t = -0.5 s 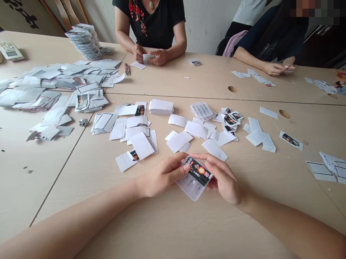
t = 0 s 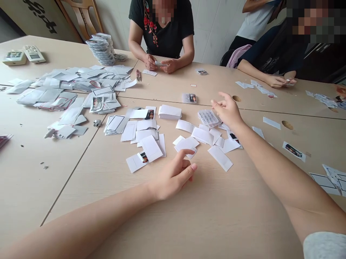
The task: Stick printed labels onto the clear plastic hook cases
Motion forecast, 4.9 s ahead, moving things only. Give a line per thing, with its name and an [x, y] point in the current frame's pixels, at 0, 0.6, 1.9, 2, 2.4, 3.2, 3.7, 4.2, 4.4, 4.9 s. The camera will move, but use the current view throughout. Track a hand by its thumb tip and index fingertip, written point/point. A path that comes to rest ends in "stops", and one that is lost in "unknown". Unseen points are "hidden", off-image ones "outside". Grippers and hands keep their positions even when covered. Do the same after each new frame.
clear plastic hook case with printed label: [189, 99] [168, 68] stops
clear plastic hook case: [208, 117] [209, 116] [196, 191] stops
printed label with white backing: hidden hidden [236, 125] [235, 125] [233, 124] [235, 123] [235, 109] [190, 146] stops
left hand: [197, 164]/[196, 160] [199, 183]/[201, 176] [209, 236]/[217, 235] [208, 233]/[218, 233] [207, 228]/[219, 230] [206, 228]/[220, 227] [199, 183]/[202, 179] [193, 156]/[191, 154] [190, 153]/[190, 155] [187, 151]/[183, 155]
right hand: [211, 104]/[215, 94] [209, 127]/[203, 113] [245, 132]/[241, 127] [245, 131]/[240, 126] [241, 128]/[240, 130] [250, 120]/[250, 120] [253, 115]/[247, 112] [205, 175]/[194, 156] [206, 173]/[197, 155] [218, 150]/[209, 141]

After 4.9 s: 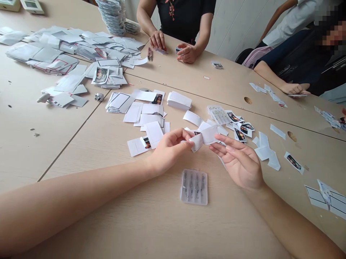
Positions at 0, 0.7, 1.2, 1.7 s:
printed label with white backing: [199, 139] [204, 135] stops
right hand: [227, 148]/[220, 136] [234, 138]/[229, 131] [234, 134]/[234, 132] [234, 134]/[234, 131]

